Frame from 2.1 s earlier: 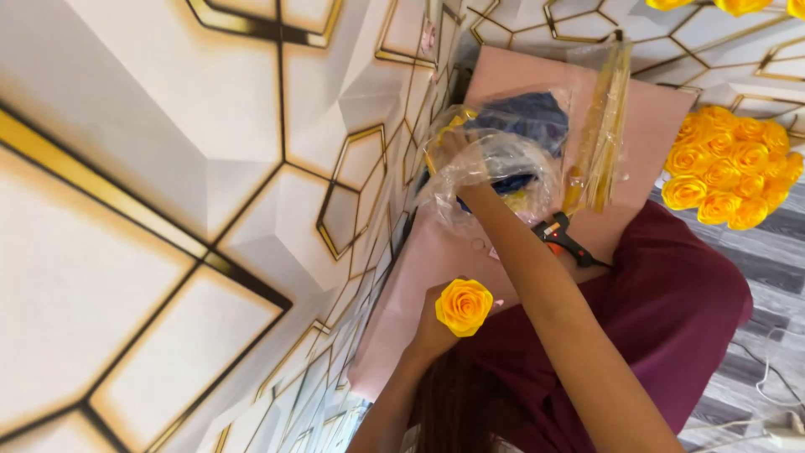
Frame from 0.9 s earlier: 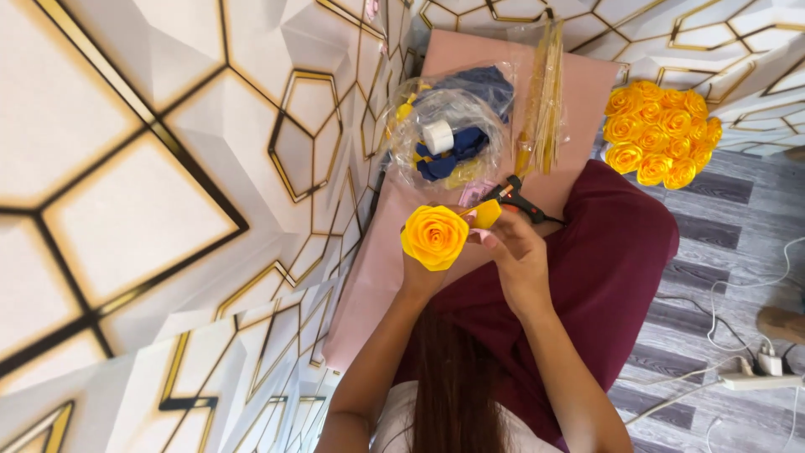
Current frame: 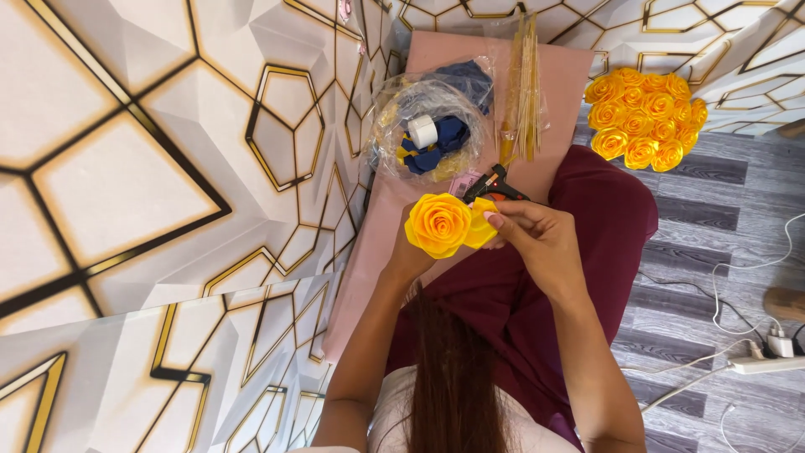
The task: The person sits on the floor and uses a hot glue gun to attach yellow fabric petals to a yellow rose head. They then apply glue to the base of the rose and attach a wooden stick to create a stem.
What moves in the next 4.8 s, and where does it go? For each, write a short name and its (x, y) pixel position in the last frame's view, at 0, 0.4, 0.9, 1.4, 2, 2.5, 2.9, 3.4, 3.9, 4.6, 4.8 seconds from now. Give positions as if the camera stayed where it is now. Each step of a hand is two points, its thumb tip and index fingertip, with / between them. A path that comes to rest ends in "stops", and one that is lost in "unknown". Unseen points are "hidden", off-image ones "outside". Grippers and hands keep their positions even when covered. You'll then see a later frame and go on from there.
yellow fabric rose head: (438, 225) (446, 225) (442, 220) (442, 217) (442, 217) (421, 204) (408, 186) (376, 194) (381, 190) (411, 191) (414, 191)
black hot glue gun: (492, 184) (492, 184) (492, 184) (492, 184) (492, 184) (492, 184) (489, 182) (486, 180) (525, 156) (508, 159) (505, 160)
yellow fabric petal: (482, 223) (479, 229) hidden hidden hidden (478, 185) (460, 170) (428, 182) (429, 186) (456, 193) (458, 193)
left hand: (469, 229)/(455, 202) (473, 229)/(461, 202) (463, 228)/(451, 201) (465, 227)/(455, 199) (461, 234)/(452, 204) (475, 200)/(460, 191) (447, 178)/(432, 171) (411, 185)/(392, 175) (411, 187)/(394, 170) (445, 198)/(427, 177) (448, 199)/(431, 176)
right hand: (488, 218)/(484, 203) (477, 223)/(467, 212) (474, 212)/(461, 202) (480, 207)/(458, 196) (473, 219)/(458, 197) (484, 187)/(481, 182) (467, 181)/(468, 179) (492, 199)/(512, 178) (519, 171)/(529, 157) (505, 176)/(529, 164) (504, 176)/(527, 164)

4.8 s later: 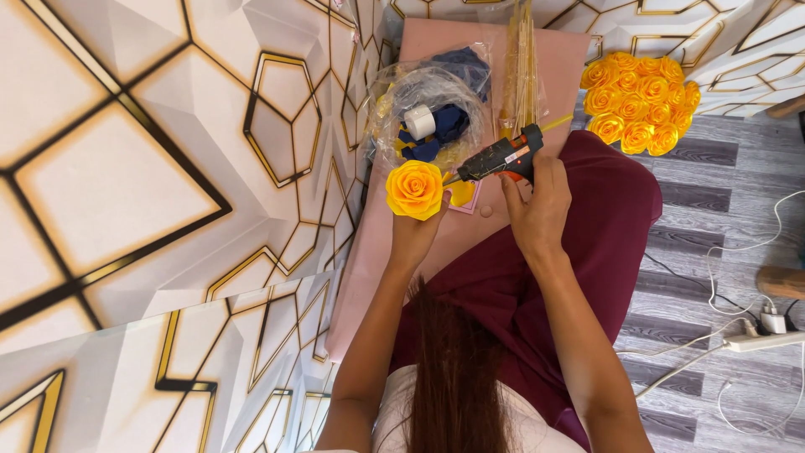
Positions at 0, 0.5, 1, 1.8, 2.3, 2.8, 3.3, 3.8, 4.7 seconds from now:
yellow fabric rose head: (414, 190) (415, 191) (415, 192) (413, 193) (401, 190) (394, 187) (392, 186) (390, 185) (383, 188)
black hot glue gun: (506, 156) (505, 158) (506, 156) (511, 153) (512, 156) (513, 158) (514, 158) (510, 161) (503, 173)
yellow fabric petal: (459, 191) (460, 194) (457, 193) (457, 195) (446, 191) (440, 187) stops
left hand: (449, 197)/(430, 175) (448, 197)/(429, 176) (448, 198)/(429, 177) (446, 198)/(427, 179) (436, 195)/(415, 177) (429, 192)/(410, 176) (426, 189)/(408, 173) stops
right hand: (505, 172)/(528, 159) (504, 174)/(527, 160) (507, 172)/(530, 159) (512, 169)/(534, 155) (513, 173)/(536, 159) (515, 176)/(537, 160) (514, 176)/(538, 160) (510, 179)/(533, 161) (501, 189)/(520, 169)

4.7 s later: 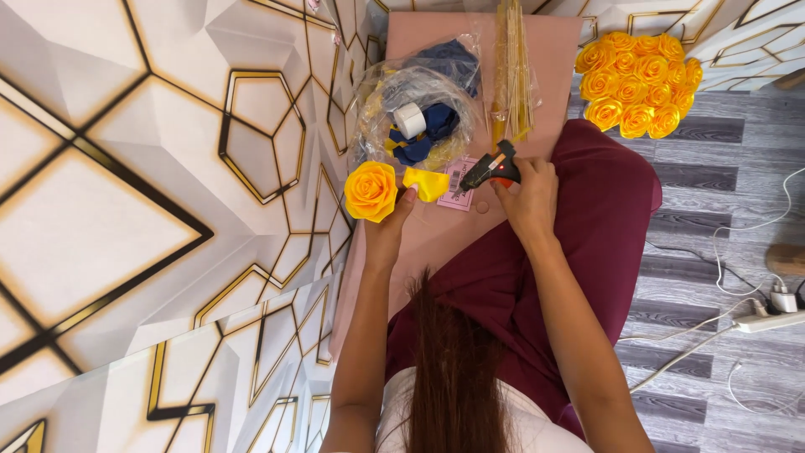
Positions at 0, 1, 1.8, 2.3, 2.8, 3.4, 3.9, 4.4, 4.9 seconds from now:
yellow fabric rose head: (371, 191) (429, 231) (409, 234) (407, 230) (406, 227) (405, 227) (415, 225) (413, 216) (421, 221)
black hot glue gun: (494, 167) (469, 174) stops
yellow fabric petal: (426, 184) (481, 192) (512, 193) (509, 199) (507, 195) (510, 189) (492, 200) (510, 188) (502, 198)
left hand: (411, 189)/(401, 175) (465, 220)/(449, 198) (440, 243)/(426, 192) (438, 252)/(430, 199) (443, 247)/(430, 198) (447, 241)/(430, 197) (453, 232)/(433, 194) (453, 222)/(428, 188) (464, 216)/(439, 188)
right hand: (494, 183)/(513, 162) (477, 207)/(475, 192) (507, 198)/(506, 190) (509, 205)/(507, 197) (507, 199)/(505, 192) (509, 195)/(502, 188) (485, 209)/(495, 190) (518, 182)/(509, 179) (510, 189)/(502, 176)

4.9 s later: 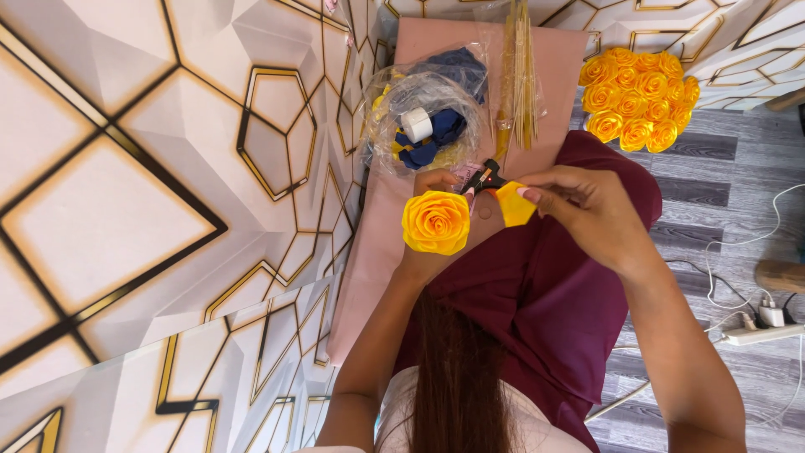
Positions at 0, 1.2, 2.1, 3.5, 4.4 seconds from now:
yellow fabric rose head: (435, 223) (455, 221) (466, 220) (468, 227) (473, 221)
yellow fabric petal: (516, 204) (493, 213) (504, 221) (504, 224) hidden
left hand: (478, 220)/(454, 192) (502, 237)/(472, 186) (498, 238)/(470, 195) (500, 228)/(472, 197) (506, 214)/(479, 193)
right hand: (524, 195)/(516, 182) (501, 209)/(489, 193) (507, 216)/(495, 201) (503, 211)/(491, 196) (494, 206)/(488, 203)

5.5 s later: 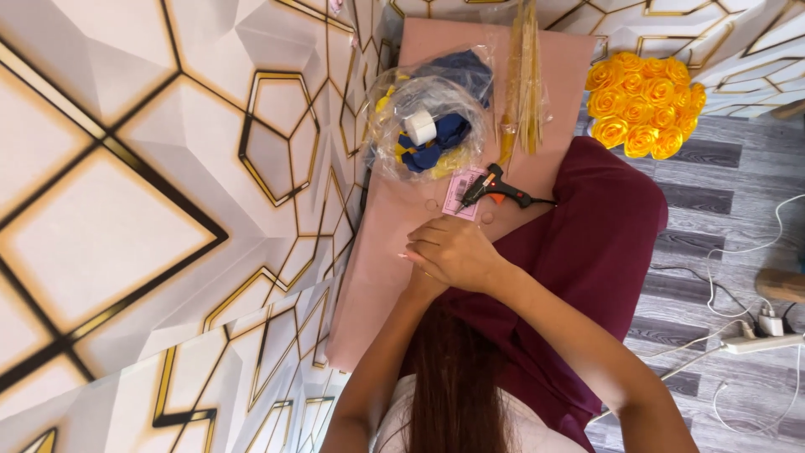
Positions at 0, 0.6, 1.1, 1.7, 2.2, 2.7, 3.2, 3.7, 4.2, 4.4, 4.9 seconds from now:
yellow fabric rose head: hidden (419, 249) (403, 234) (412, 215) (442, 222) (458, 225) (462, 228) (467, 232) (468, 233) stops
yellow fabric petal: hidden hidden hidden (465, 180) (525, 174) (501, 220) (501, 230) hidden hidden hidden hidden
left hand: (475, 239)/(462, 233) (428, 238)/(424, 242) (426, 226)/(421, 227) (445, 208)/(438, 204) (463, 225)/(454, 214) (484, 228)/(473, 210) (495, 237)/(485, 213) (489, 237)/(481, 219) (485, 238)/(475, 216) (484, 238)/(475, 217) (503, 249)/(494, 225)
right hand: (404, 253)/(416, 249) (375, 122)/(369, 116) (394, 142)/(395, 143) (461, 194)/(458, 139) (525, 184)/(524, 172) (495, 234)/(484, 216) (506, 223)/(483, 214) (525, 217)/(491, 209) (528, 217)/(492, 209) (528, 220)/(492, 210) (527, 206)/(489, 207)

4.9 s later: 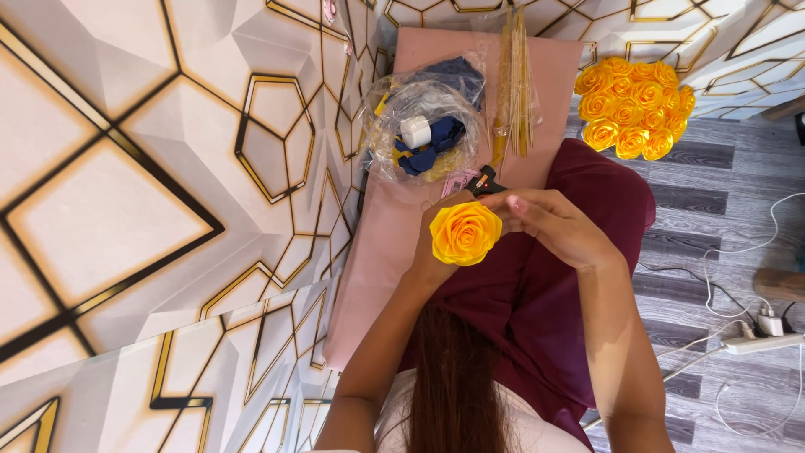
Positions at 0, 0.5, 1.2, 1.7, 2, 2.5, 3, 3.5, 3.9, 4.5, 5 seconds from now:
yellow fabric rose head: (465, 233) (385, 240) (379, 238) (379, 224) (385, 201) (411, 214) (437, 217) (444, 223) stops
yellow fabric petal: hidden (422, 132) (410, 124) (403, 118) stops
yellow fabric petal: hidden hidden hidden (410, 151) (429, 175) (470, 210) (469, 210) hidden hidden hidden hidden
left hand: (495, 245)/(486, 222) (436, 253)/(425, 228) (426, 249)/(414, 222) (430, 238)/(420, 209) (445, 222)/(433, 192) (442, 236)/(432, 200) (462, 235)/(454, 196) (474, 233)/(463, 208) (474, 225)/(463, 192) (468, 227)/(460, 197) (469, 229)/(462, 201)
right hand: (514, 201)/(479, 203) (443, 136)/(447, 119) (372, 147)/(376, 142) (424, 157)/(427, 153) (435, 186)/(432, 151) (468, 207)/(459, 194) (461, 208)/(453, 192) (500, 188)/(460, 197) stops

